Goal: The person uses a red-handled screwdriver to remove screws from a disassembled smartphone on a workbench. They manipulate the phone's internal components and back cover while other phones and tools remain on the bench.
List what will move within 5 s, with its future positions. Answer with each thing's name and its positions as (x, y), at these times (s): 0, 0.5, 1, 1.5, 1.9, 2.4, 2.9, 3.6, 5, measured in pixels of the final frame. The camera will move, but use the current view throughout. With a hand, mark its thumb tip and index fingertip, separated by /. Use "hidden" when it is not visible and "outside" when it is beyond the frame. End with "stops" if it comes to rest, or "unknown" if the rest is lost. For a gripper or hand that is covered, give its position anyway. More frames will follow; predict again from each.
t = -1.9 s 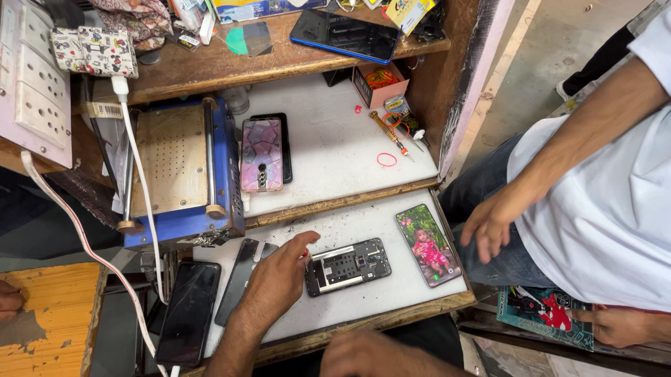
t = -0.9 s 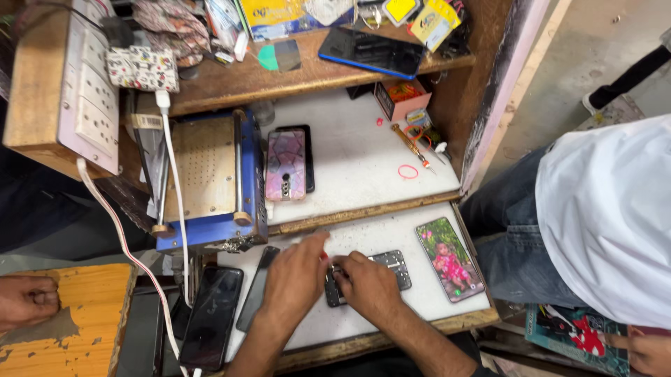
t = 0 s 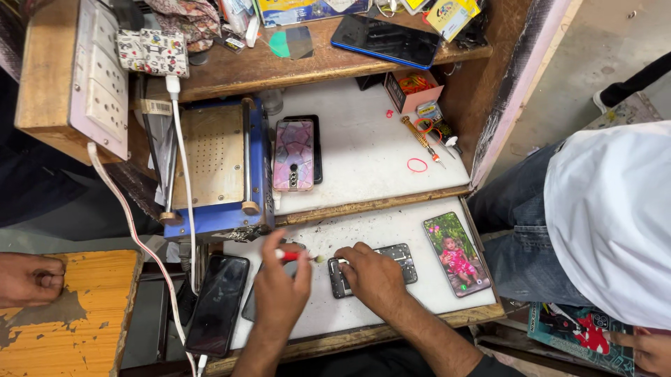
red-handled screwdriver: (297, 257) (281, 286) (296, 256) (310, 250) (320, 256) hidden hidden (323, 253) (312, 253)
gray phone back cover: (258, 285) (286, 275) (311, 265) stops
left hand: (304, 256)/(282, 234) (300, 302)/(273, 271) (302, 260)/(296, 245) (323, 252)/(309, 232) (327, 260)/(328, 242) (330, 251)/(315, 247) (329, 252)/(324, 242) (327, 253)/(329, 230) (323, 252)/(310, 233)
right hand: (340, 267)/(338, 256) (340, 262)/(340, 258) (346, 263)/(341, 249) (359, 241)/(361, 243) (345, 259)/(351, 257) (340, 268)/(350, 263) (338, 267)/(348, 263) (339, 268)/(348, 262) (336, 262)/(338, 258)

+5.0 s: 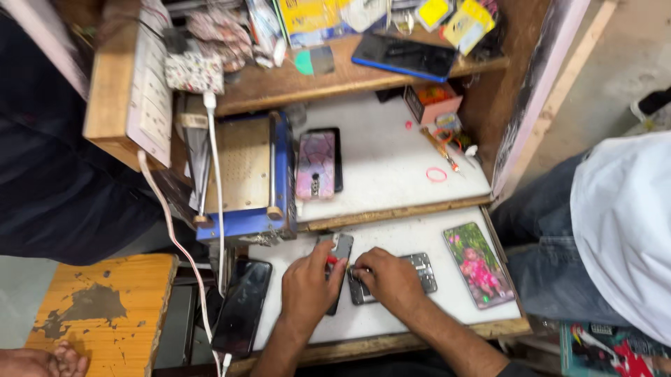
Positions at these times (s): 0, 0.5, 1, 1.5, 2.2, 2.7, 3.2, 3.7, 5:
red-handled screwdriver: (332, 261) (306, 288) (307, 293) (299, 296) (301, 289) (314, 274) (327, 270) hidden (302, 285)
left hand: (343, 260)/(332, 241) (318, 286)/(300, 272) (317, 291)/(300, 277) (310, 295)/(291, 281) (310, 287)/(292, 274) (326, 275)/(309, 259) (338, 271)/(325, 254) (343, 272)/(351, 256) (311, 286)/(296, 271)
right hand: (355, 271)/(358, 268) (349, 273)/(355, 269) (345, 269)/(351, 263) (350, 267)/(353, 262) (338, 266)/(343, 268) (359, 262)/(354, 255) (357, 276)/(355, 266) (358, 278)/(356, 266) (359, 294)/(349, 272)

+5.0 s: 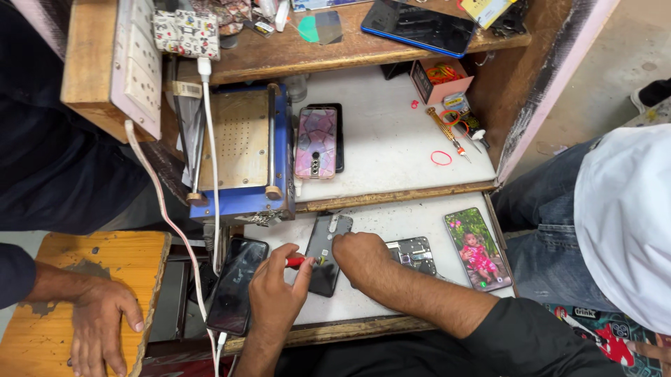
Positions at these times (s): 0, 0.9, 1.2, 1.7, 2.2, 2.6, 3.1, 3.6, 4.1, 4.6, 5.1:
red-handled screwdriver: (300, 262) (303, 269) (309, 265) (328, 260) hidden hidden hidden hidden hidden (310, 256) (292, 271)
left hand: (310, 263)/(294, 248) (315, 270)/(298, 256) (321, 267)/(305, 250) (337, 260)/(328, 241) (349, 262)/(360, 244) (351, 256)/(344, 246) (349, 263)/(359, 249) (348, 262)/(358, 245) (344, 255)/(349, 244) (322, 254)/(308, 244) (305, 267)/(289, 260)
right hand: (357, 272)/(347, 249) (336, 243)/(337, 238) (347, 234)/(335, 228) (385, 301)/(375, 295) (379, 303)/(371, 297) (380, 302)/(371, 296) (390, 290)/(383, 257) (374, 279)/(370, 261) (356, 269)/(356, 256) (348, 268)/(349, 263) (356, 273)/(349, 258)

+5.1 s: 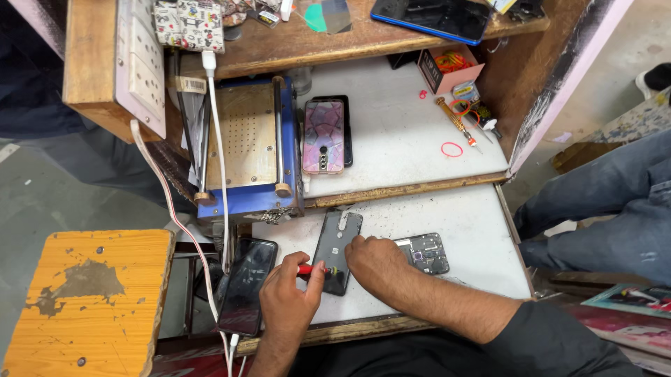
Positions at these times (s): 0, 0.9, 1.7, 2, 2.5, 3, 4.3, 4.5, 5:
red-handled screwdriver: (309, 270) (350, 260) (358, 257) hidden hidden hidden hidden hidden hidden
left hand: (322, 265)/(305, 258) (357, 261)/(348, 240) (365, 257)/(358, 237) (373, 259)/(367, 240) (376, 259)/(377, 240) (378, 251)/(369, 236) (374, 255)/(363, 244) (367, 263)/(385, 245) (375, 264)/(384, 245)
right hand: (372, 269)/(365, 255) (408, 297)/(398, 291) (400, 297)/(388, 286) (399, 294)/(389, 286) (400, 295)/(389, 285) (390, 298)/(381, 286) (375, 270)/(379, 256) stops

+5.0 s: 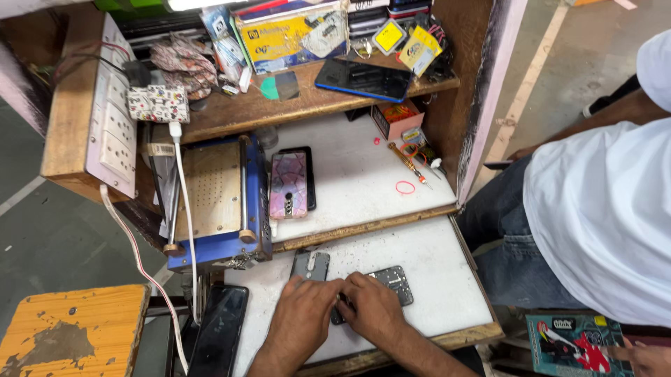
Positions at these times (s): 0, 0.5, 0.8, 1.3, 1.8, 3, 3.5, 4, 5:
red-handled screwdriver: hidden (289, 303) (277, 312) (280, 317) (284, 319) (285, 334) hidden hidden (298, 306)
left hand: (335, 299)/(342, 279) (300, 299)/(283, 289) (286, 307)/(269, 299) (289, 311)/(273, 305) (293, 314)/(278, 307) (290, 332)/(278, 309) (347, 372)/(352, 357) unknown
right hand: (339, 304)/(343, 292) (338, 305)/(340, 296) (342, 303)/(337, 292) (342, 300)/(338, 285) (341, 307)/(336, 292) (346, 305)/(346, 289) (340, 300)/(337, 289) (348, 301)/(341, 286) (354, 290)/(348, 287)

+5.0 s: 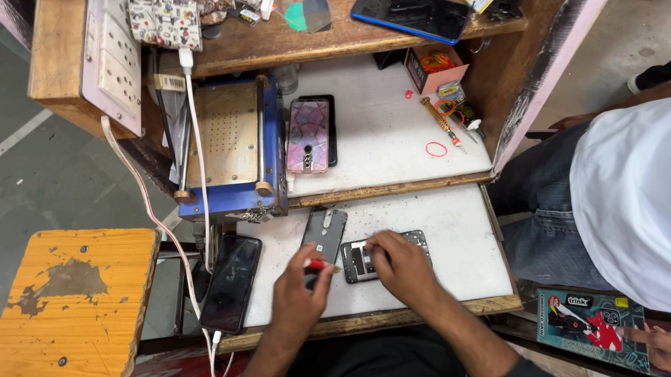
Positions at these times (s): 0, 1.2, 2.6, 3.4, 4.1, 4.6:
red-handled screwdriver: (319, 265) hidden hidden hidden (309, 271) (303, 285)
left hand: (332, 269)/(311, 245) (359, 265)/(350, 255) (353, 261)/(352, 248) (356, 268)/(355, 260) (322, 269)/(305, 259) (316, 280)/(298, 272)
right hand: (377, 253)/(371, 250) (388, 299)/(375, 290) (381, 289)/(372, 278) (366, 281)/(366, 261) (360, 281)/(356, 268) (359, 274)/(359, 270)

